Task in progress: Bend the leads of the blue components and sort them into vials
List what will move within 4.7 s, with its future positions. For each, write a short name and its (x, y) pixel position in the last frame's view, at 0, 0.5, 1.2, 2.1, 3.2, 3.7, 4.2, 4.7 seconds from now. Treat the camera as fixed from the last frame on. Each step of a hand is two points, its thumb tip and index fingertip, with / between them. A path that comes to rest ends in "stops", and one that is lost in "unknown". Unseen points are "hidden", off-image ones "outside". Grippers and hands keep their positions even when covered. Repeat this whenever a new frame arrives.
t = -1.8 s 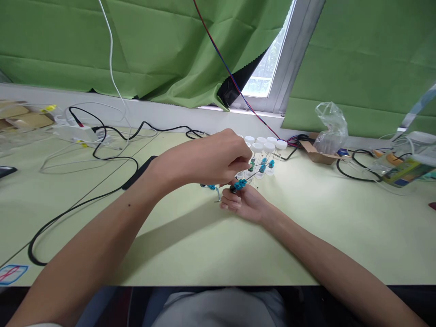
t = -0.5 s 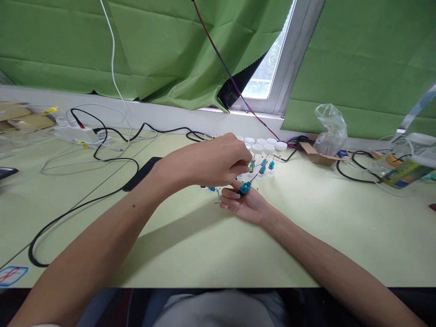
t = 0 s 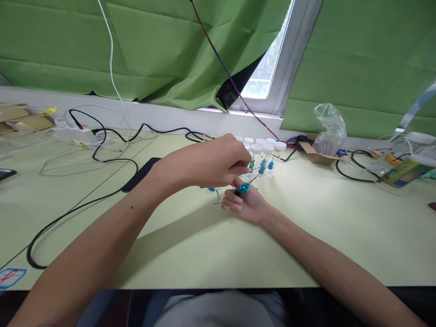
right hand: (229, 177)/(231, 188) (225, 183)/(233, 187) (228, 181)/(230, 190) (228, 183)/(241, 194) (229, 183)/(240, 194) (227, 182)/(235, 189) stops

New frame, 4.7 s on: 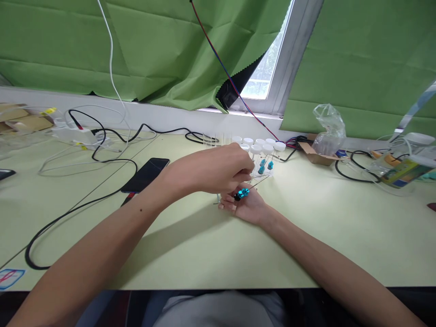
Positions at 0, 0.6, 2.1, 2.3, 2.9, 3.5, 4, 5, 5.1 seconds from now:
blue component with black base and metal leads: (243, 193) (244, 192) (239, 177) (239, 179) (243, 183) (239, 186) stops
left hand: (244, 176)/(231, 185) (247, 177)/(232, 185) (233, 160)/(220, 167) (236, 160)/(221, 168) (240, 165)/(227, 174) (238, 165)/(225, 174) (240, 168)/(231, 179) stops
right hand: (229, 184)/(237, 192) (229, 186)/(240, 194) (234, 177)/(233, 181) (231, 180)/(234, 186) (233, 173)/(244, 195) (231, 188)/(234, 185) (231, 175)/(229, 188) stops

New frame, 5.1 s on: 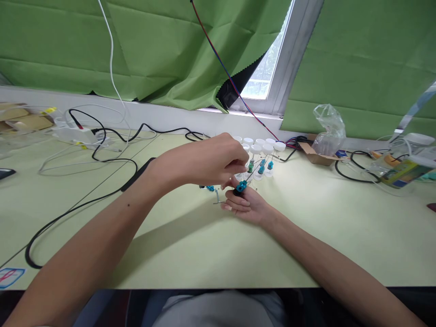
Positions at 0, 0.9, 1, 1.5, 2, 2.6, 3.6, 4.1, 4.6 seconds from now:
left hand: (238, 169)/(229, 180) (239, 169)/(227, 178) (239, 169)/(228, 179) (241, 170)/(228, 180) (236, 160)/(220, 168) (238, 163)/(225, 174) (238, 164)/(231, 175) (240, 166)/(231, 178) (241, 167)/(230, 178)
right hand: (228, 177)/(226, 189) (227, 188)/(227, 187) (227, 188)/(227, 187) (232, 178)/(232, 187) (233, 181)/(232, 181) (229, 184)/(232, 184) (231, 185)/(233, 184) (228, 182)/(230, 185) (227, 187)/(235, 190)

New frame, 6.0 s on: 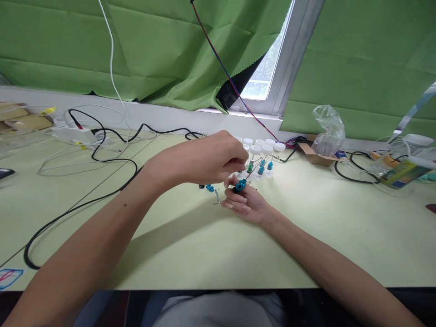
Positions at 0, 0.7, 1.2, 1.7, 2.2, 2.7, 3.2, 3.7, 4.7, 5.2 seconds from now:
blue component with black base and metal leads: (240, 184) (241, 186) (237, 184) (243, 187) (234, 184) (242, 186) (235, 184) (241, 187) (241, 186) (234, 173)
left hand: (239, 165)/(231, 177) (239, 165)/(232, 176) (237, 161)/(227, 174) (240, 165)/(231, 178) (236, 162)/(226, 175) (240, 166)/(232, 177) (237, 164)/(229, 176) (241, 166)/(231, 178) (240, 165)/(231, 177) (229, 160)/(212, 168)
right hand: (227, 181)/(229, 185) (227, 181)/(228, 185) (233, 190)/(232, 181) (227, 184)/(231, 186) (231, 184)/(228, 181) (227, 185)/(227, 185) (230, 186)/(228, 183) (227, 184)/(228, 185) (227, 183)/(231, 184) (236, 173)/(235, 178)

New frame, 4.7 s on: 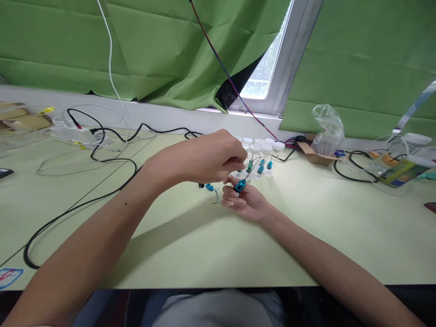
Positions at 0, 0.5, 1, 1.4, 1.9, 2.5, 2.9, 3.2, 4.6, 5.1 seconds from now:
blue component with black base and metal leads: (240, 185) (234, 172) (231, 171) (225, 176) stops
left hand: (239, 164)/(231, 176) (229, 160)/(212, 167) unknown
right hand: (227, 183)/(230, 184) (235, 172)/(234, 177) (235, 172)/(235, 178) (230, 174)/(230, 182) (230, 172)/(234, 186) (229, 175)/(230, 176) (230, 173)/(230, 179) (232, 172)/(230, 180) (227, 179)/(226, 180) (225, 183)/(228, 180)

